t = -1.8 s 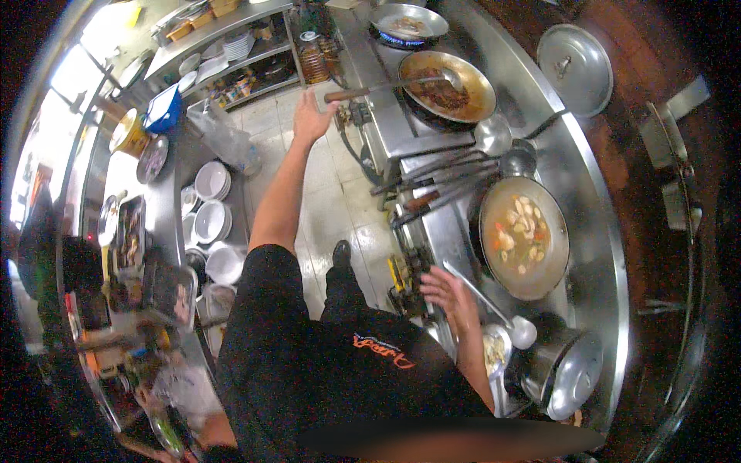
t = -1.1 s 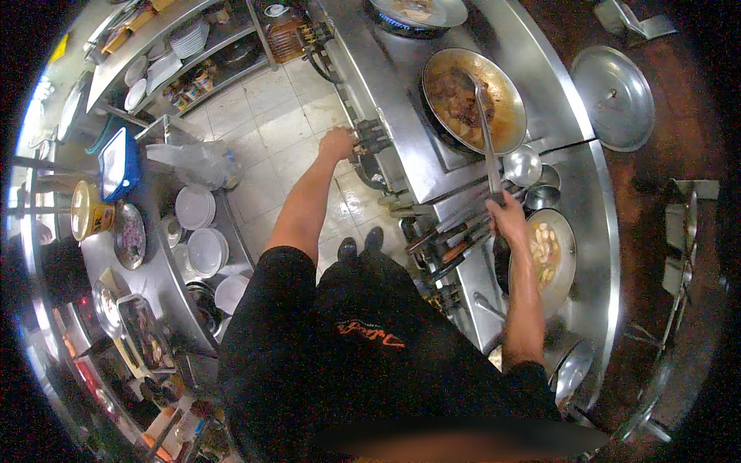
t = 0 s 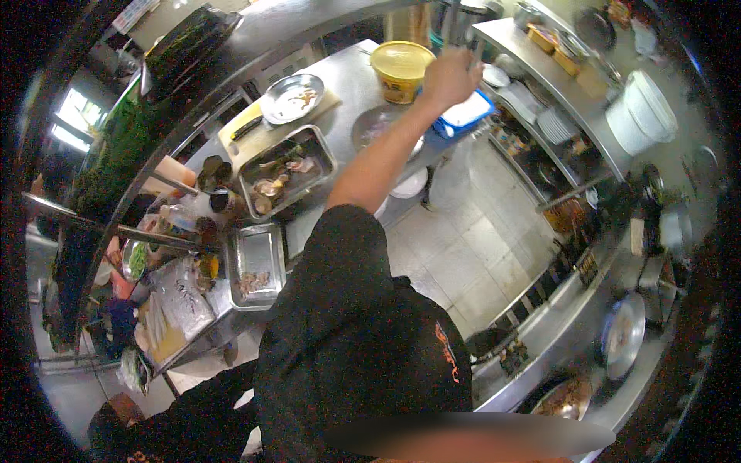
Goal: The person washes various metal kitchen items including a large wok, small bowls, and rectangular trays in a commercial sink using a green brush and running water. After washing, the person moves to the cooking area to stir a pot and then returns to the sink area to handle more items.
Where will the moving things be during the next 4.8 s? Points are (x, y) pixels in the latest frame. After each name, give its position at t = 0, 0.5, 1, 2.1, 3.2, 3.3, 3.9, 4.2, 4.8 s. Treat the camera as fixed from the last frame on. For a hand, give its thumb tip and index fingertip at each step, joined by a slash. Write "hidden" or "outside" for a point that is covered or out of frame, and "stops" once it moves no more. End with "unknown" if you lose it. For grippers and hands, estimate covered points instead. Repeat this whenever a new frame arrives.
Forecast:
long-handled metal ladle: (507, 447) (516, 443) (493, 460) hidden hidden hidden hidden hidden hidden
left hand: (486, 72)/(474, 65) (413, 120)/(413, 118) (455, 383)/(461, 371) (254, 381)/(253, 373) (238, 396)/(243, 402) (242, 397)/(247, 404) (265, 406)/(272, 408) (263, 412)/(270, 415) (171, 416)/(175, 417)
right hand: (558, 390)/(555, 391) (486, 441)/(479, 442) outside (427, 405)/(431, 401) (316, 249)/(322, 244) (295, 241)/(302, 236) (173, 263)/(176, 259) (181, 298)/(184, 295) (201, 370)/(204, 368)

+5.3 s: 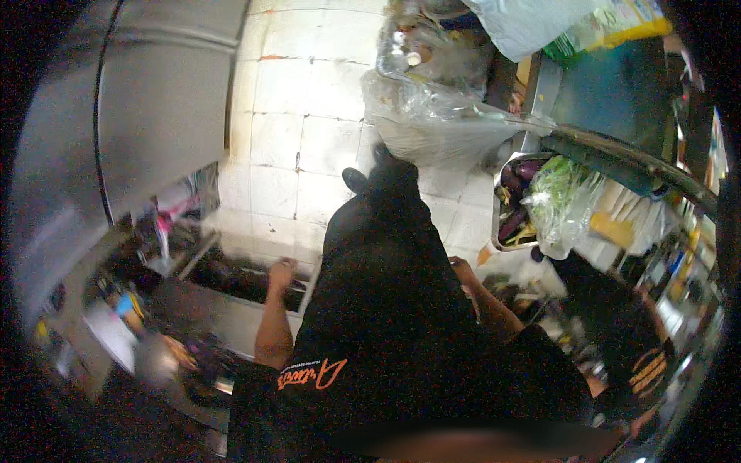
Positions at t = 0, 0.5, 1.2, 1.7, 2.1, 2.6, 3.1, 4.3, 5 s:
left hand: (293, 268)/(289, 263) (221, 154)/(228, 160) outside unknown
right hand: (446, 267)/(444, 263) (384, 189)/(386, 186) outside outside unknown

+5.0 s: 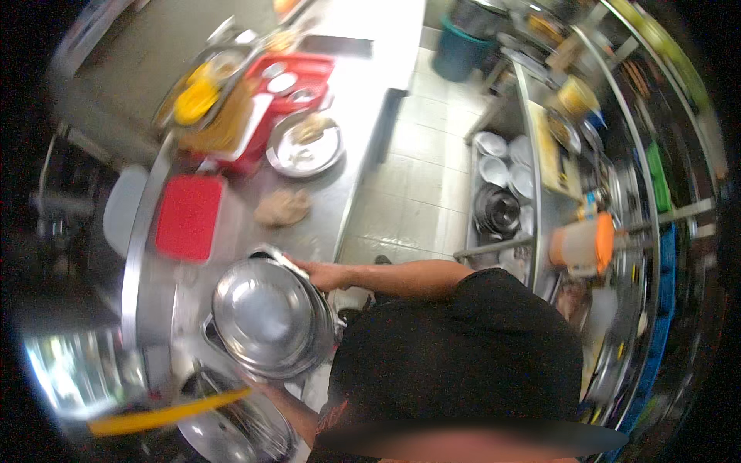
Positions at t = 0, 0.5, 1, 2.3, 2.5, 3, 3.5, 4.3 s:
stack of round metal plates: (265, 316) (398, 181) (568, 40) hidden hidden hidden hidden hidden
stack of rectangular metal trays: (273, 313) (402, 169) (550, 44) (611, 40) (609, 42) (609, 42) hidden hidden
left hand: (234, 369)/(244, 355) (344, 181)/(356, 175) (532, 2)/(537, 8) (605, 43)/(611, 30) (606, 45)/(613, 34) (604, 26)/(605, 23) (625, 175)/(630, 185) (335, 411)/(340, 414)
right hand: (293, 292)/(284, 255) (458, 157)/(450, 135) (595, 62)/(588, 62) (630, 56)/(636, 56) (621, 71)/(627, 73) (575, 79)/(590, 79) (501, 210)/(504, 233) (294, 355)/(282, 362)

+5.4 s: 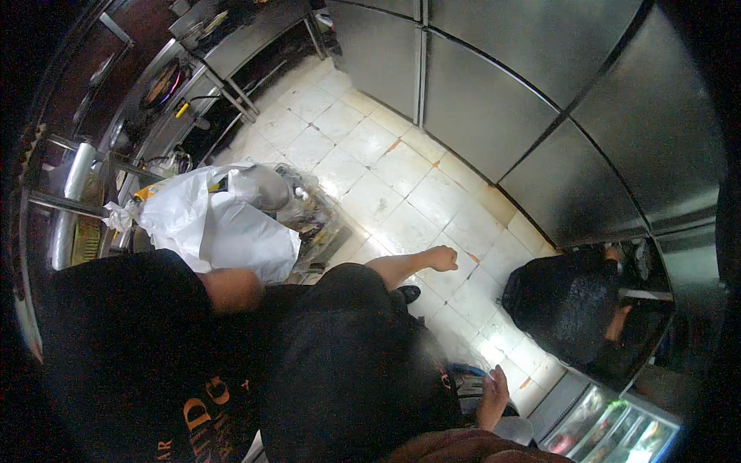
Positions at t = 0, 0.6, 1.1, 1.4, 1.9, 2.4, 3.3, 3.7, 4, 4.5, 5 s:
left hand: (455, 268)/(449, 262) (473, 271)/(470, 262) (526, 323)/(527, 316) (507, 291)/(503, 284) (370, 270)/(363, 267) (304, 214)/(301, 219) (265, 170)/(265, 175) (234, 110)/(235, 116) (230, 126)/(231, 131) (226, 97)/(227, 102) (223, 100)/(225, 104)
right hand: (488, 380)/(498, 369) (514, 375)/(519, 369) (524, 399)/(527, 399) (535, 388)/(541, 383) (502, 291)/(504, 279) (380, 172)/(380, 166) (265, 76)/(264, 77) (244, 54)/(244, 53) (248, 29)/(250, 26) (268, 13)/(271, 12) (266, 8)/(268, 7)

